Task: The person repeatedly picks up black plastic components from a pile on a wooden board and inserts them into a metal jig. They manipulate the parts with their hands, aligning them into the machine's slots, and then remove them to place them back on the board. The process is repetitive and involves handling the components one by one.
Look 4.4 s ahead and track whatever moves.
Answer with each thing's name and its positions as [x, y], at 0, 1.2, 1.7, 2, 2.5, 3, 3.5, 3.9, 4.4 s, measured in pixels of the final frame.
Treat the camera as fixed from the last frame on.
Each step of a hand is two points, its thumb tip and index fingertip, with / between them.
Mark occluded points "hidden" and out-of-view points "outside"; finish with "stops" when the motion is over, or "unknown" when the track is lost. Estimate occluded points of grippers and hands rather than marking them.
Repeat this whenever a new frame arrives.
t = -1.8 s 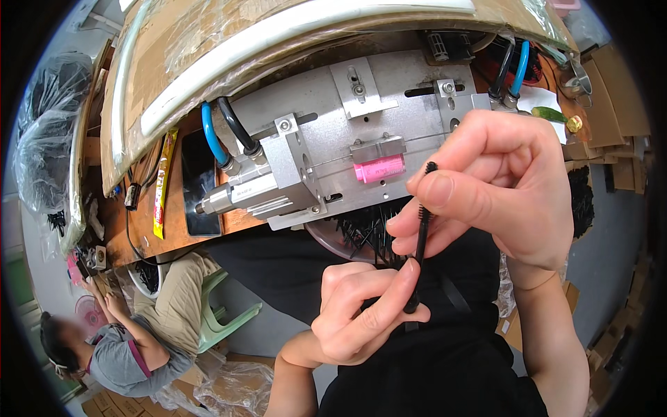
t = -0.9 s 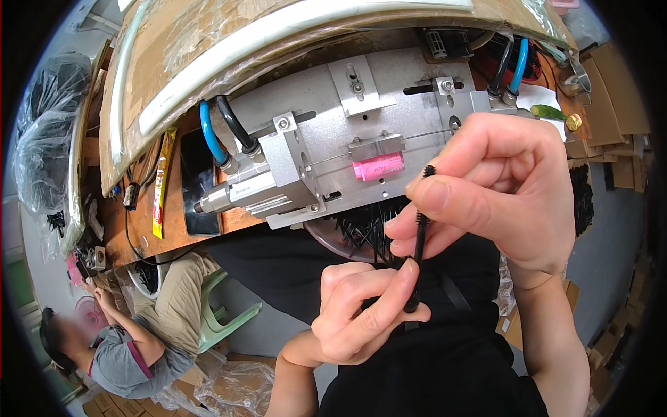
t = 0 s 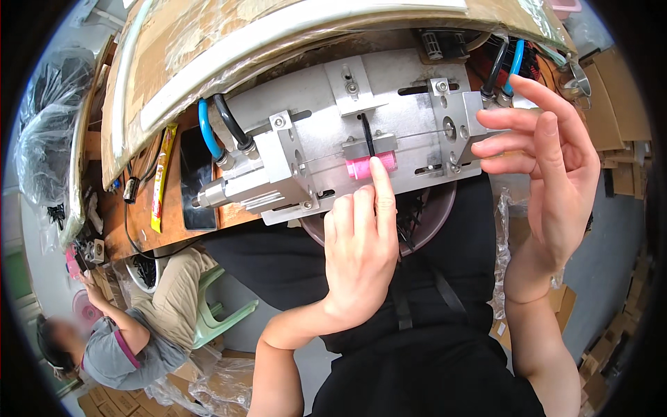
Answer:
black mascara wand: hidden [245, 35] [374, 154] [365, 150] [360, 169] hidden hidden hidden hidden
black mascara wand: hidden hidden outside [523, 80] [374, 159] hidden hidden hidden hidden
black mascara wand: hidden hidden hidden hidden hidden hidden [230, 58] [376, 149] hidden
left hand: [371, 214]/[374, 159] [254, 48]/[236, 32] [372, 217]/[376, 165] [367, 215]/[366, 159] [358, 244]/[345, 185] outside [249, 161]/[238, 87] [371, 215]/[377, 158] [356, 245]/[355, 180]

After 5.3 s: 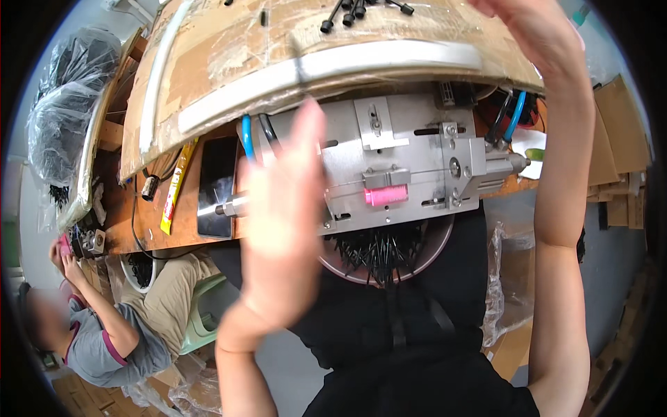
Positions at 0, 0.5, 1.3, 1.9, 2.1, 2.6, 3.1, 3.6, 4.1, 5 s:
black mascara wand: [304, 85] [381, 181] hidden hidden hidden hidden hidden hidden hidden hidden
black mascara wand: hidden [523, 57] [387, 203] hidden hidden hidden hidden hidden hidden hidden
black mascara wand: hidden hidden hidden [375, 194] [388, 184] [386, 199] hidden hidden hidden hidden
black mascara wand: hidden hidden hidden [495, 28] [524, 44] [392, 191] [380, 201] hidden hidden hidden
black mascara wand: hidden hidden hidden hidden hidden hidden hidden [312, 63] [386, 179] hidden
black mascara wand: hidden hidden hidden hidden hidden hidden hidden hidden [542, 53] [385, 203]
left hand: [314, 182]/[317, 121] [374, 240]/[381, 189] [305, 68]/[319, 27] [373, 257]/[384, 206] [383, 240]/[395, 191] [366, 264]/[375, 206] [306, 27]/outside [305, 155]/[318, 118] [377, 238]/[387, 188] [354, 50]/[370, 11]
right hand: outside [519, 131]/[521, 116] [416, 117]/[408, 75] [504, 36]/[482, 14] [546, 88]/[528, 58] [396, 242]/[395, 200] [422, 96]/[416, 65] outside [545, 108]/[538, 76] [446, 120]/[429, 91]

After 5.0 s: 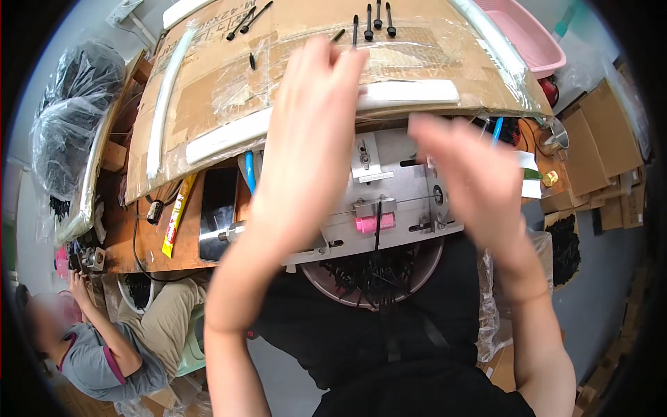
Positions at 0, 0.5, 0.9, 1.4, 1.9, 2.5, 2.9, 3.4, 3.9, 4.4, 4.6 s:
black mascara wand: [338, 36] [361, 204] [378, 207] hidden hidden hidden hidden hidden hidden hidden hidden
black mascara wand: hidden hidden [511, 75] [380, 220] [373, 243] hidden hidden hidden hidden hidden hidden
black mascara wand: [256, 16] [256, 16] [256, 16] [256, 16] [256, 16] [323, 144] [378, 210] hidden hidden hidden hidden
black mascara wand: [390, 20] [390, 20] [390, 20] [390, 20] [390, 20] [439, 29] [503, 51] [382, 221] [366, 245] hidden hidden
black mascara wand: [241, 22] [241, 22] [241, 22] [241, 22] [241, 22] [241, 22] [241, 22] [241, 22] [187, 56] [244, 123] [368, 212]
black mascara wand: hidden hidden hidden hidden [344, 16] [344, 16] [344, 16] [344, 16] [344, 16] [428, 38] [476, 60]
left hand: [350, 89]/[365, 51] [369, 262]/[367, 217] [378, 257]/[381, 213] [364, 287]/[362, 234] [231, 28]/[237, 9] [321, 224]/[327, 165] [373, 262]/[381, 218] [352, 284]/[353, 235] [189, 87]/[181, 60] [257, 171]/[243, 109] [366, 269]/[373, 223]
right hand: [433, 152]/[417, 127] [434, 23]/[434, 18] [509, 119]/[504, 89] [386, 263]/[382, 226] [394, 52]/[386, 40] [405, 31]/[406, 29] [486, 58]/[483, 46] [384, 263]/[385, 225] [392, 92]/[365, 61] [421, 29]/[415, 18] [484, 68]/[467, 44]

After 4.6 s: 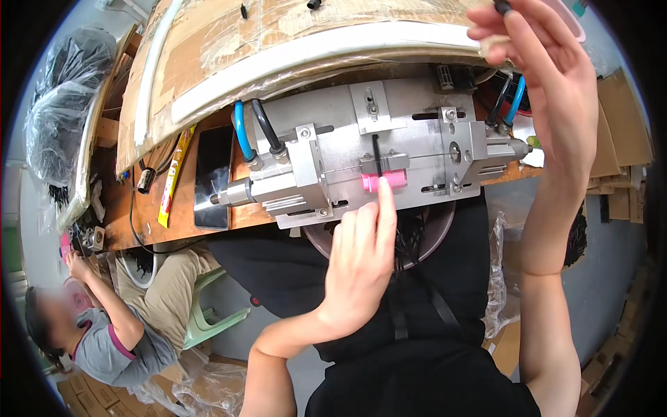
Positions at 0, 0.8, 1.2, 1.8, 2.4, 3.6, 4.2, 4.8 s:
black mascara wand: [502, 6] [389, 174] [381, 199] hidden hidden hidden hidden hidden
black mascara wand: [315, 4] [315, 4] [315, 4] [315, 4] hidden [431, 156] [382, 163] [385, 174]
small black brush tip: [244, 11] [244, 11] [244, 11] [244, 11] hidden [487, 108] [464, 152] hidden
left hand: [375, 232]/[384, 181] [358, 267]/[361, 214] [229, 194]/[202, 165] [205, 187]/[200, 173] outside [398, 216]/[425, 177] [395, 224]/[390, 174] [375, 240]/[374, 188]
right hand: [511, 17]/outside [397, 224]/[392, 182] [412, 201]/[415, 145] outside outside [472, 101]/[453, 110] [485, 148]/[462, 140] [471, 209]/[464, 208]

